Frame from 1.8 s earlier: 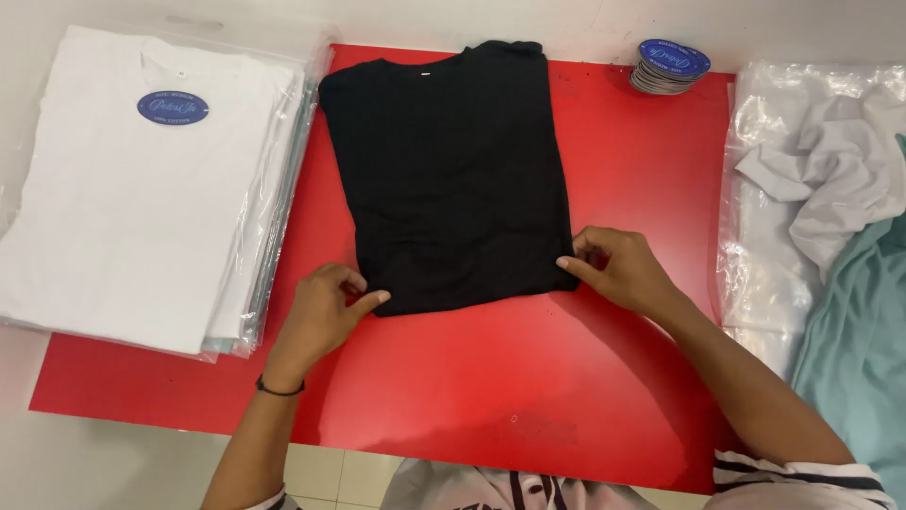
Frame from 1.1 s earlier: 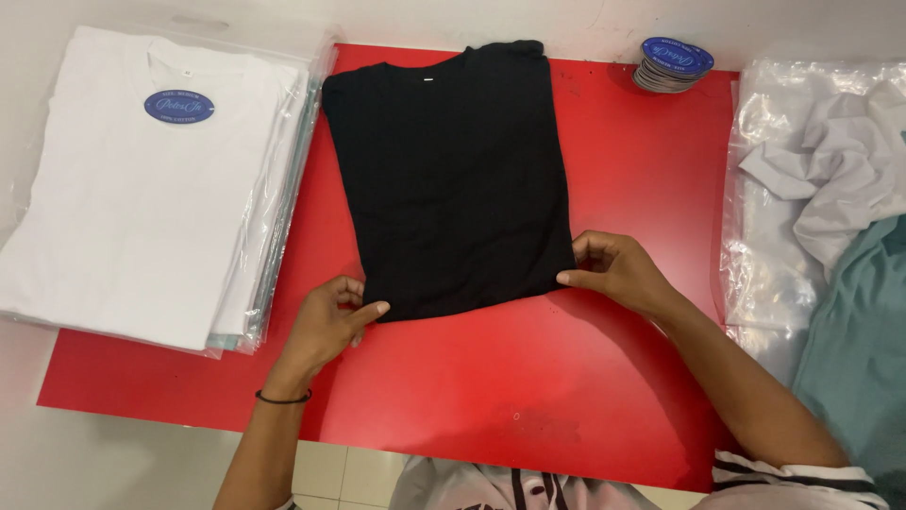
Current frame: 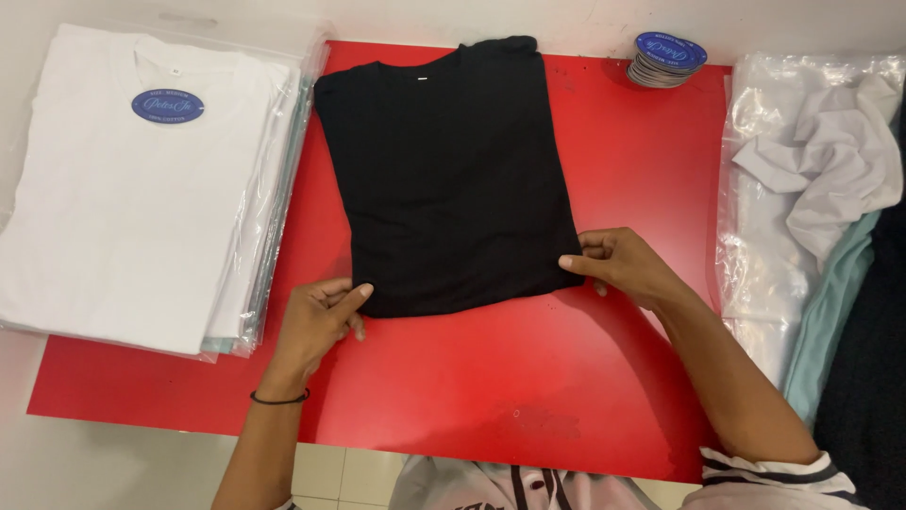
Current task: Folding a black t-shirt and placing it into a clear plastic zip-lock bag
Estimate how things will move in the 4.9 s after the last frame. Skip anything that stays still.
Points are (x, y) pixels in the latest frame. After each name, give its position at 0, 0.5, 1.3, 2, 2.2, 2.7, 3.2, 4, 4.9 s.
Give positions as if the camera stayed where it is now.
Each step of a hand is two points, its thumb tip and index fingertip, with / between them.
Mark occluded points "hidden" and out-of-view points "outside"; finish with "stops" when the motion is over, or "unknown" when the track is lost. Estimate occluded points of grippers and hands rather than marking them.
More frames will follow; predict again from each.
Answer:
black t-shirt: (449, 180) (449, 180) (450, 188) (451, 188) (451, 189) (447, 189) (480, 183) (485, 187) (479, 211)
left hand: (366, 292)/(367, 287) (366, 303)/(355, 290) (362, 276)/(349, 298) (346, 261)/(360, 271) (352, 247)/(346, 246) (381, 235)/(393, 208) (427, 233)/(426, 222) (484, 242)/(461, 210) (488, 219)/(450, 195)
right hand: (566, 265)/(562, 263) (567, 278)/(570, 267) (578, 271)/(583, 263) (577, 268)/(566, 250) (583, 251)/(583, 207) (498, 288)/(496, 245) (566, 248)/(585, 228) (631, 247)/(642, 227) (660, 235)/(661, 234)

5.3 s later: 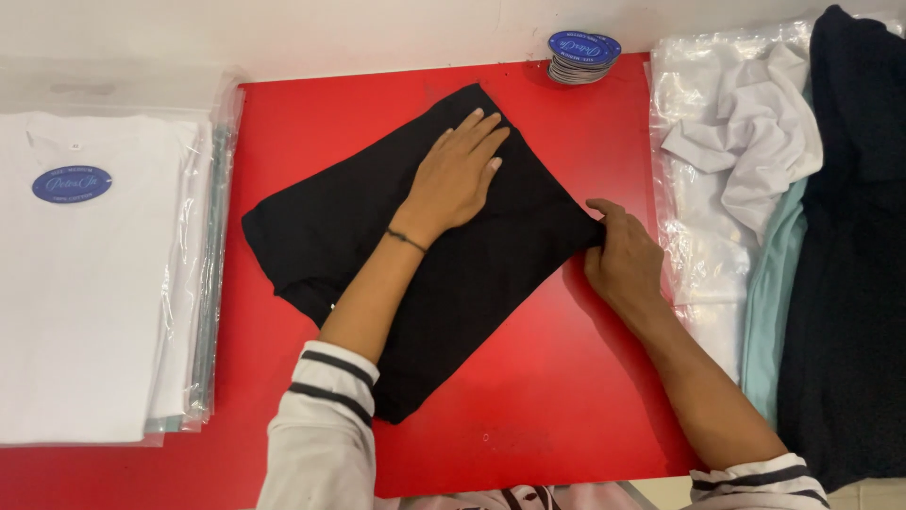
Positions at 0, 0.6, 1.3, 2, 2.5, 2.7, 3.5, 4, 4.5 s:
black t-shirt: (425, 248) (425, 248) (417, 250) (416, 250) (417, 256) (415, 261) (418, 261) (414, 269) (414, 275)
left hand: (496, 161)/(507, 132) (467, 148)/(446, 113) (480, 171)/(472, 124) (509, 321)/(539, 281) (507, 332)/(532, 295) (498, 347)/(527, 311) (423, 242)/(393, 199) (355, 232)/(303, 197) (365, 239)/(311, 197)
right hand: (600, 239)/(595, 203) (606, 235)/(598, 202) (610, 226)/(577, 200) (606, 222)/(576, 198) (543, 232)/(526, 208) (533, 245)/(526, 199) (532, 251)/(517, 215) (531, 301)/(546, 232) (409, 276)/(393, 219)

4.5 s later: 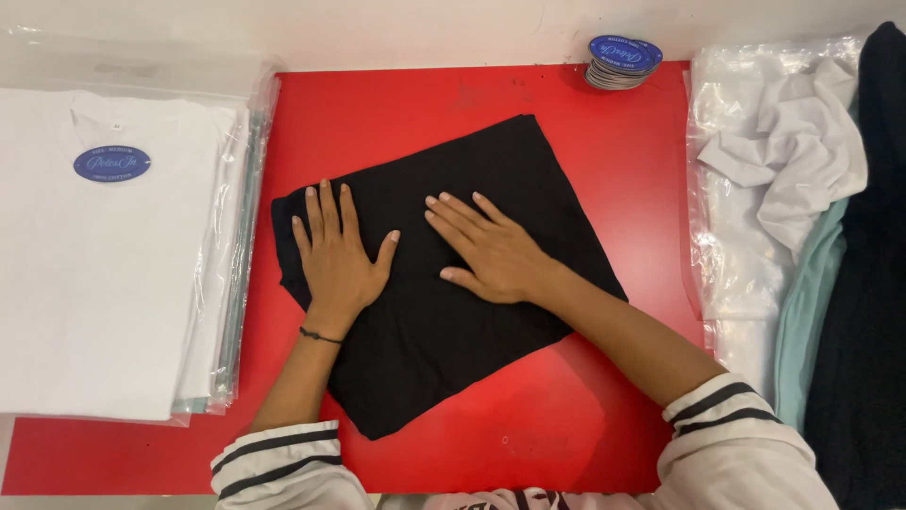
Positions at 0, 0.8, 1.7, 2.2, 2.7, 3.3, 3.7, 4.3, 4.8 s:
black t-shirt: (443, 272) (509, 268) (466, 274) (468, 246) (472, 248) (482, 253) (481, 251) (488, 254) (490, 253)
left hand: (396, 233)/(345, 188) (506, 317)/(486, 230) (452, 277)/(418, 217) (436, 222)/(413, 164) (376, 195)/(352, 157) (353, 154)/(347, 149) (349, 135)/(331, 153) (435, 183)/(416, 144) (369, 167)/(359, 136)
right hand: (439, 273)/(426, 215) (571, 226)/(590, 167) (530, 251)/(523, 198) (532, 273)/(538, 244) (542, 279)/(545, 218) (566, 129)/(564, 103) (578, 127)/(590, 121) (541, 212)/(563, 154) (565, 199)/(589, 150)

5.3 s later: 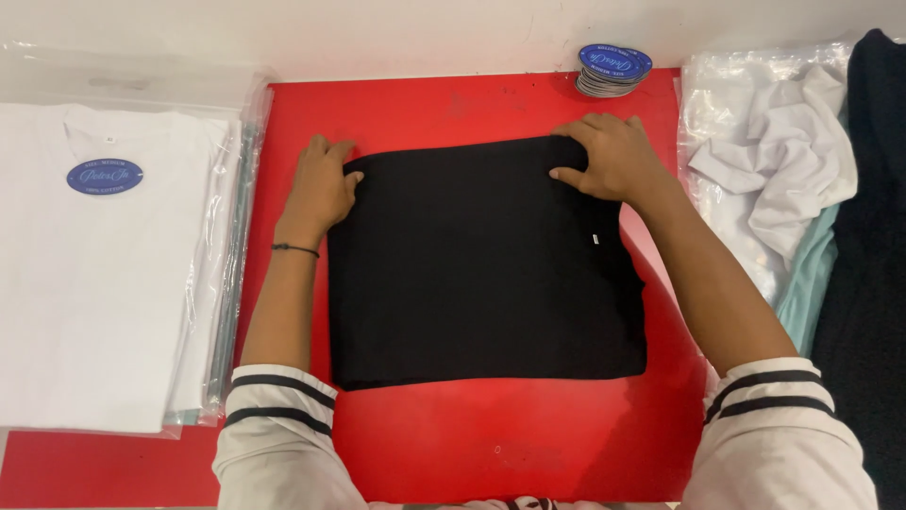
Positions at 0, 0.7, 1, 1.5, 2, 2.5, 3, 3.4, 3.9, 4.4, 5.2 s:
black t-shirt: (484, 262) (503, 229) (515, 266) (516, 277) (515, 279) (517, 276) (546, 212) stops
left hand: (359, 175)/(351, 145) (356, 160)/(361, 147) (349, 238)/(371, 223) (371, 322)/(377, 307) (459, 280)/(476, 241) (454, 303)/(416, 223) (489, 239)/(445, 165) (477, 237)/(444, 162) (476, 237)/(447, 166) stops
right hand: (558, 174)/(558, 135) (609, 138)/(620, 114) (649, 222)/(644, 213) (666, 316)/(622, 302) (560, 287)/(557, 241) (553, 297)/(562, 239) (588, 228)/(612, 168) (695, 133)/(723, 121) (712, 156)/(761, 132) (708, 173)/(738, 152) (764, 148)/(766, 148)

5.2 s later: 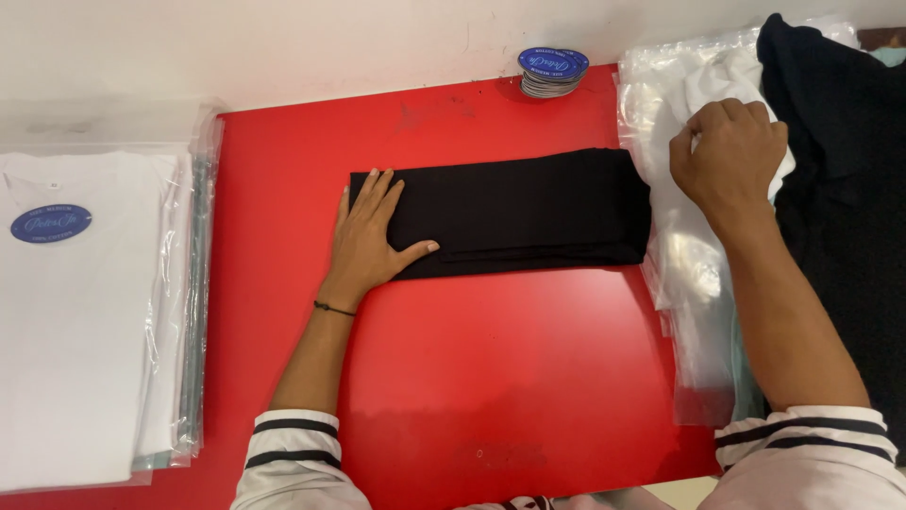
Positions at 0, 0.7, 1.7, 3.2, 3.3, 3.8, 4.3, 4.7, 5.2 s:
black t-shirt: (500, 214) (500, 214) (500, 214) (500, 214) (500, 214) (500, 214) (508, 218) (527, 229) (624, 240)
clear plastic zip-lock bag: (694, 255) (694, 260) (524, 292) (366, 237) (368, 236) (363, 240) (315, 244) (326, 243) (331, 243)
left hand: (435, 244)/(401, 181) (435, 244)/(400, 180) (391, 198)/(402, 197) (459, 245)/(432, 182) (456, 242)/(441, 191) (404, 220)/(409, 212) (275, 220)/(297, 240) (299, 227)/(315, 219) (320, 228)/(331, 209)
right hand: (697, 133)/(699, 133) (669, 115)/(664, 124) (476, 152)/(469, 75) (477, 206)/(482, 191) (477, 211)/(481, 196) (496, 167)/(491, 188) (522, 186)/(542, 158) (548, 197)/(569, 175) (671, 221)/(696, 200)

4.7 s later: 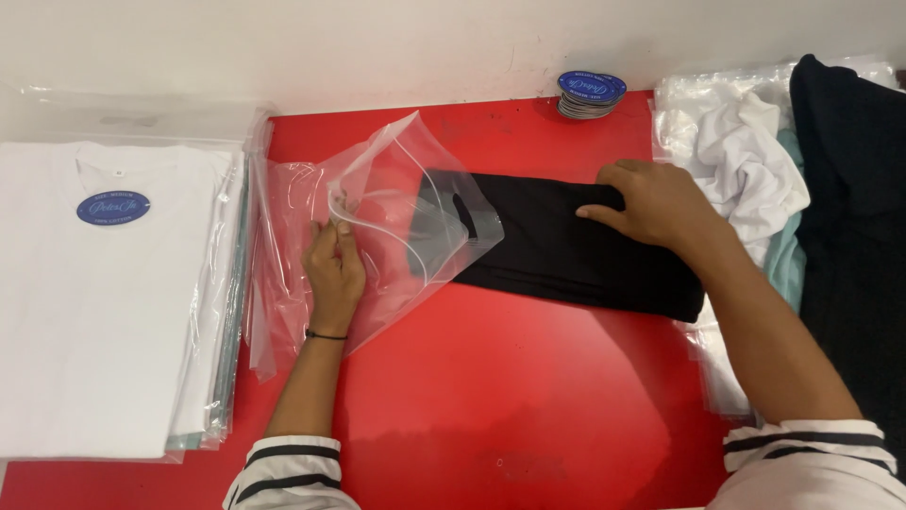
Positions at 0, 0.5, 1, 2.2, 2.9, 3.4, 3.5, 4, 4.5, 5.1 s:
black t-shirt: (558, 244) (653, 260) (661, 270) (635, 248) (566, 273) (564, 272) (563, 273) (512, 267) (479, 281) (528, 280)
clear plastic zip-lock bag: (365, 244) (373, 243) (373, 246) (381, 250) (383, 250) (385, 252) (387, 252) (393, 257) (400, 261) (458, 232)
left hand: (341, 227)/(356, 220) (365, 228)/(375, 211) (368, 231)/(377, 208) (399, 241)/(414, 218) (412, 249)/(416, 212) (419, 247)/(418, 210) (422, 248)/(421, 210) (443, 255)/(445, 215) (452, 265)/(434, 209) (481, 325)/(466, 240)
right hand: (583, 213)/(604, 193) (705, 243)/(729, 225) (726, 246)/(747, 226) (578, 173)/(569, 139) (448, 232)/(434, 199) (552, 241)/(554, 206) (573, 252)/(580, 209) (536, 232)/(535, 220) (505, 271)/(505, 227) (561, 264)/(566, 251)

